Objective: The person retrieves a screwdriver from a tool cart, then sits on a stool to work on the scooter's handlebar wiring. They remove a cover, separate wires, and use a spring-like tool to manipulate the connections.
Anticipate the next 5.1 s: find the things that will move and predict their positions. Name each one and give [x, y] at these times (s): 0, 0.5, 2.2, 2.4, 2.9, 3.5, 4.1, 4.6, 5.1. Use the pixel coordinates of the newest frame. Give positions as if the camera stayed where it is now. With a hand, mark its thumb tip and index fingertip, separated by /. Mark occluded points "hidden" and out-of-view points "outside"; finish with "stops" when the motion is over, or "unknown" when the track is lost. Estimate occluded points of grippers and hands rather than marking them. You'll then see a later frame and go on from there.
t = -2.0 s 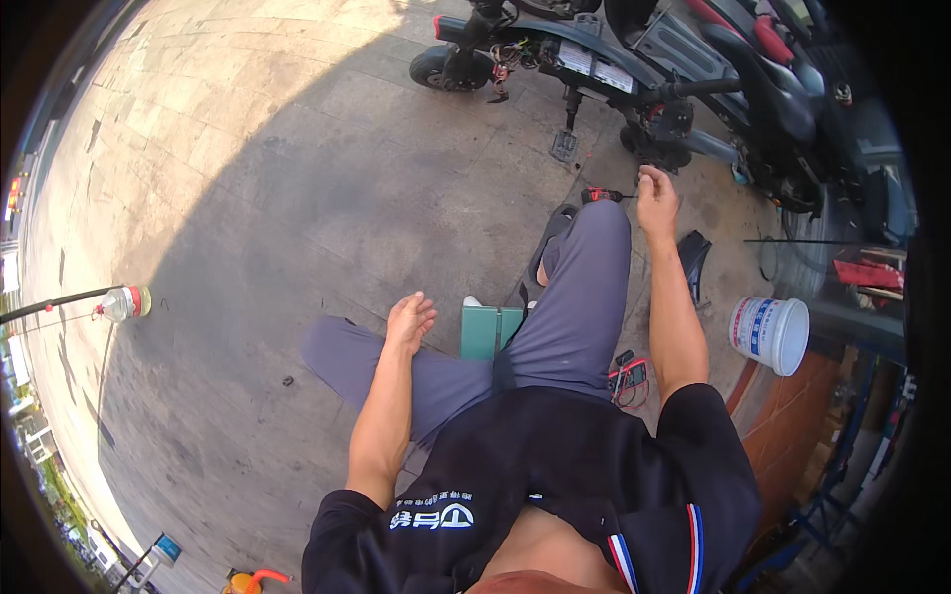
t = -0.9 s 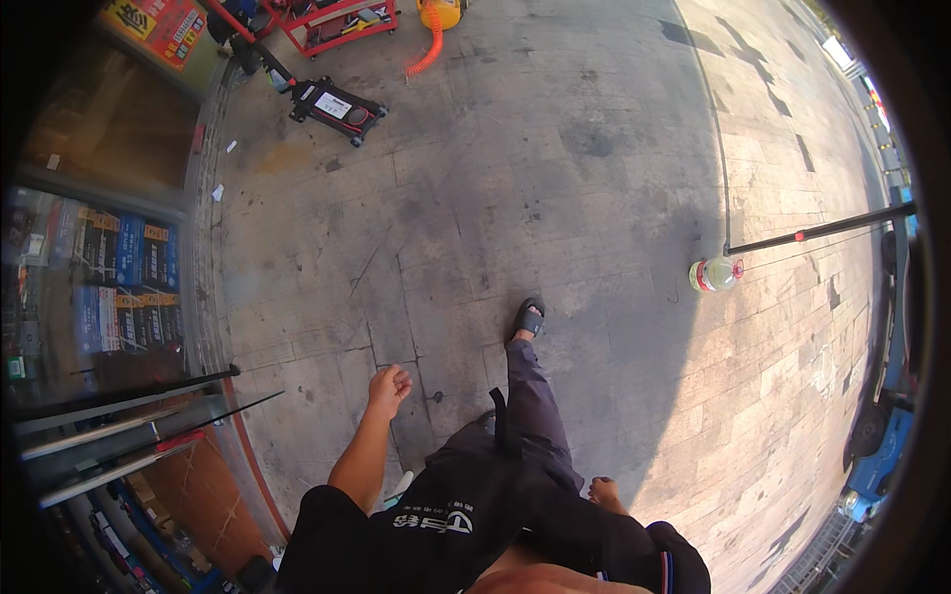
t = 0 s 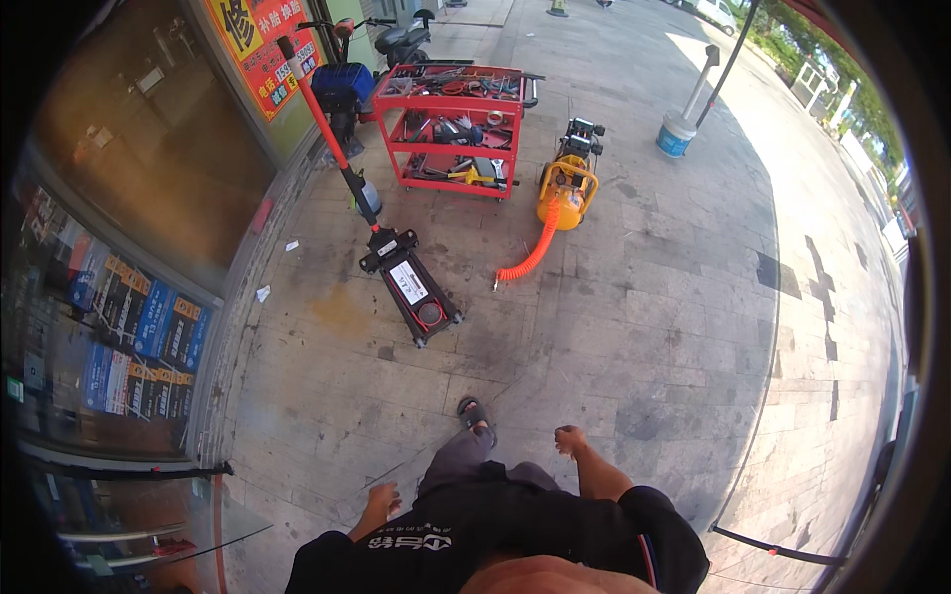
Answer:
black and yellow screwdriver: hidden hidden hidden hidden hidden [418, 114] [408, 100] [387, 193] [338, 343]
left hand: [392, 480]/[395, 485] [360, 361]/[362, 367] [390, 280]/[390, 299] [414, 291]/[415, 305] [414, 281]/[416, 297] [420, 298]/[422, 313] [433, 316]/[437, 333] [465, 394]/[470, 400] [510, 494]/[513, 489]
right hand: [556, 435]/[552, 435] [526, 243]/[527, 246] [408, 113]/[407, 115] [414, 111]/[408, 115] [416, 113]/[409, 113] [426, 113]/[417, 112] [413, 102]/[406, 97] [387, 205]/[378, 189] [337, 343]/[334, 330]

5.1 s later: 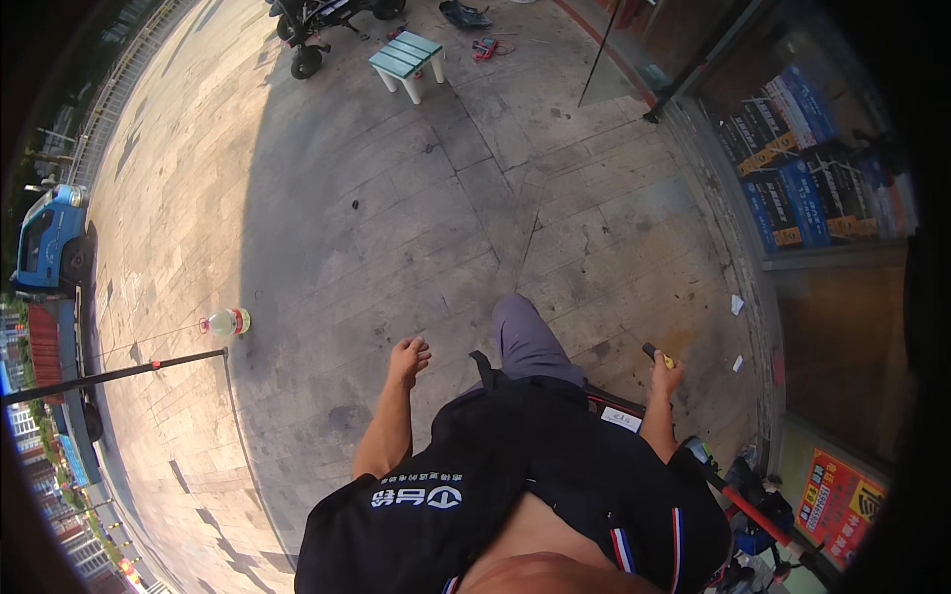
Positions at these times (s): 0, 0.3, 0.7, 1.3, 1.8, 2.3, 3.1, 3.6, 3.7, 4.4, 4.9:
black and yellow screwdriver: [657, 353] [603, 249] [526, 97] [493, 31] outside [400, 18] [400, 23] [390, 18] [387, 17] [356, 28] [351, 32]
left hand: [420, 337]/[420, 340] [386, 306]/[388, 312] [362, 202]/[365, 211] [308, 49]/[312, 58] [335, 39]/[343, 45] [365, 22]/[371, 26] [392, 46]/[396, 51] [388, 43]/[390, 50] [374, 31]/[377, 38] [345, 27]/[347, 29] [331, 33]/[332, 34]
right hand: [657, 355]/[666, 361] [609, 245]/[617, 250] [539, 91]/[543, 96] [497, 26]/[501, 33] outside [401, 15]/[405, 18] [399, 21]/[404, 26] [390, 18]/[394, 20] [389, 17]/[393, 19] [359, 27]/[360, 32] [355, 32]/[352, 37]

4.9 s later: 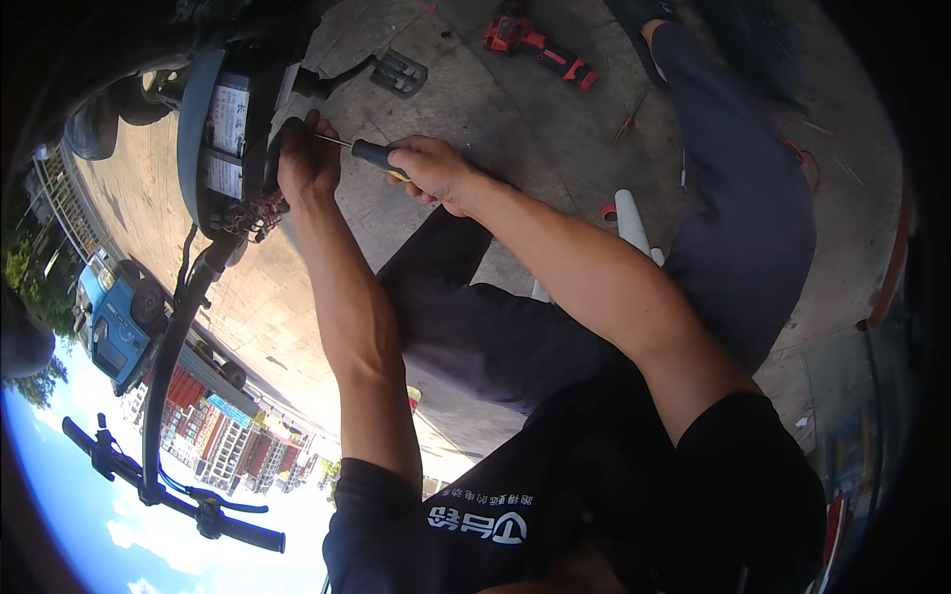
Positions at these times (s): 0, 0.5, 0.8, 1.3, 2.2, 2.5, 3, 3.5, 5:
black and yellow screwdriver: [369, 151] [356, 159] [357, 165] [355, 173] [350, 182] [353, 180] [366, 155] [387, 139] [389, 138]
left hand: [287, 125]/[293, 118] [273, 133]/[280, 119] [270, 157]/[267, 146] [274, 160]/[279, 152] [279, 150]/[275, 141] [252, 171]/[258, 141] [227, 182]/[250, 136] [247, 157]/[260, 134] [247, 149]/[268, 124]
right hand: [389, 159]/[383, 160] [383, 161]/[373, 168] [385, 165]/[375, 176] [384, 173]/[374, 183] [376, 175]/[362, 200] [372, 167]/[355, 204] [380, 140]/[383, 168] [397, 128]/[393, 159] [383, 124]/[381, 145]

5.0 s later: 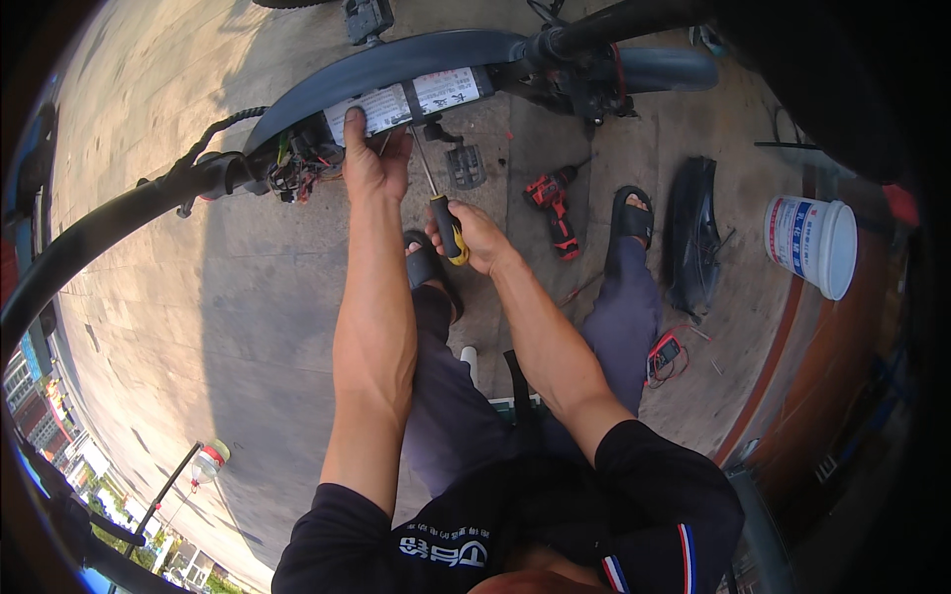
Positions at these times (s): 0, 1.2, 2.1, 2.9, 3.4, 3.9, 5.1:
right hand: [449, 195]/[425, 208] [424, 162]/[422, 165] [425, 146]/[423, 153] [415, 142]/[417, 143] [417, 134]/[413, 138] [417, 131]/[413, 135] [415, 122]/[411, 128]

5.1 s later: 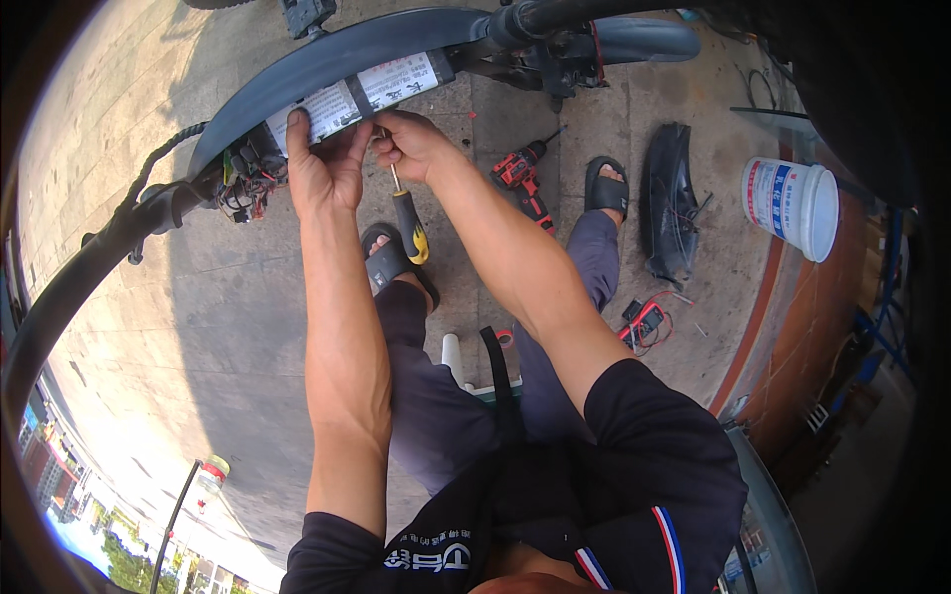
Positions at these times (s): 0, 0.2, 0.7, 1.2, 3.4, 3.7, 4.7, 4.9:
black and yellow screwdriver: [404, 209] [404, 209] [397, 209] [392, 212] [483, 261] [465, 254] stops
battery pack with white label: [354, 99] [354, 99] [354, 99] [354, 99] [360, 100] [364, 96] [387, 151] [385, 163]
black metal strap bracket: [360, 97] [359, 97] [355, 100] [359, 100] [452, 241] stops
left hand: [293, 111]/[314, 104] [293, 112]/[316, 107] [295, 114]/[315, 112] [297, 114]/[319, 112] [307, 109]/[327, 110] [310, 108]/[327, 107] [342, 173]/[349, 155] [360, 178]/[350, 160]
right hand: [369, 113]/[366, 120] [365, 116]/[363, 122] [368, 112]/[363, 119] [369, 112]/[359, 128] [491, 183]/[495, 183] [451, 69]/[431, 80] [458, 169]/[442, 153] [466, 189]/[466, 157]

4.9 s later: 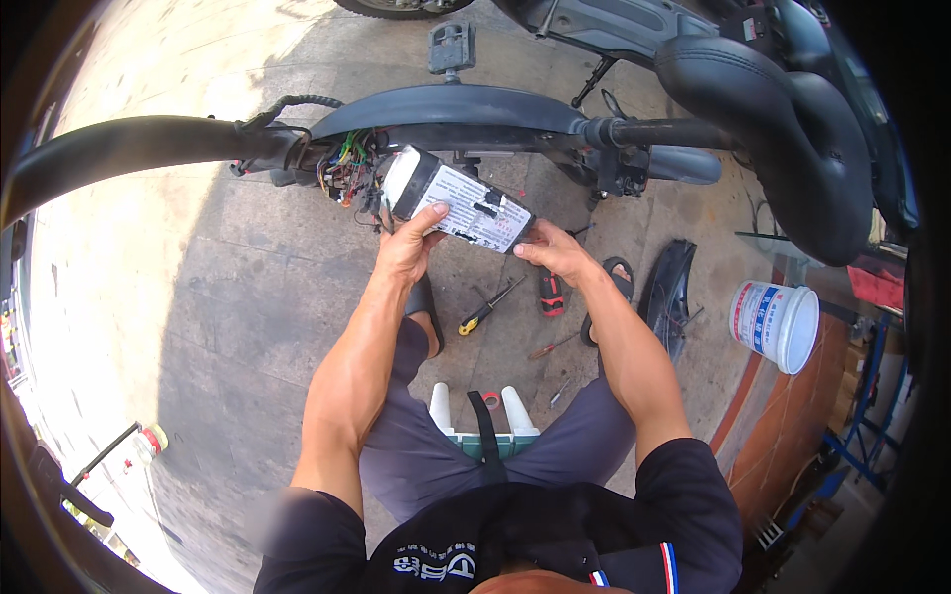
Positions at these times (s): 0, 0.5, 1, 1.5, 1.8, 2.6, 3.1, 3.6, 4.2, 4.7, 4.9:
battery pack with white label: [461, 203] [421, 203] [416, 201] [416, 192] [418, 200] [399, 183] [426, 180] stops
left hand: [440, 207]/[430, 191] [440, 226]/[403, 201] [425, 226]/[391, 196] [432, 213]/[399, 198] [435, 217]/[401, 202] [404, 198]/[376, 186] [440, 197]/[407, 183] [431, 229]/[400, 212] [405, 194]/[411, 194] [376, 158]/[383, 157] [352, 161]/[363, 159]
right hand: [515, 248]/[517, 224] [514, 253]/[519, 217] [544, 283]/[542, 242] [546, 294]/[545, 253] [543, 300]/[544, 264] [549, 308]/[550, 272] [548, 305]/[549, 269] [532, 293]/[532, 256] [449, 206]/[451, 183] [427, 112]/[418, 114] [427, 101]/[413, 109]

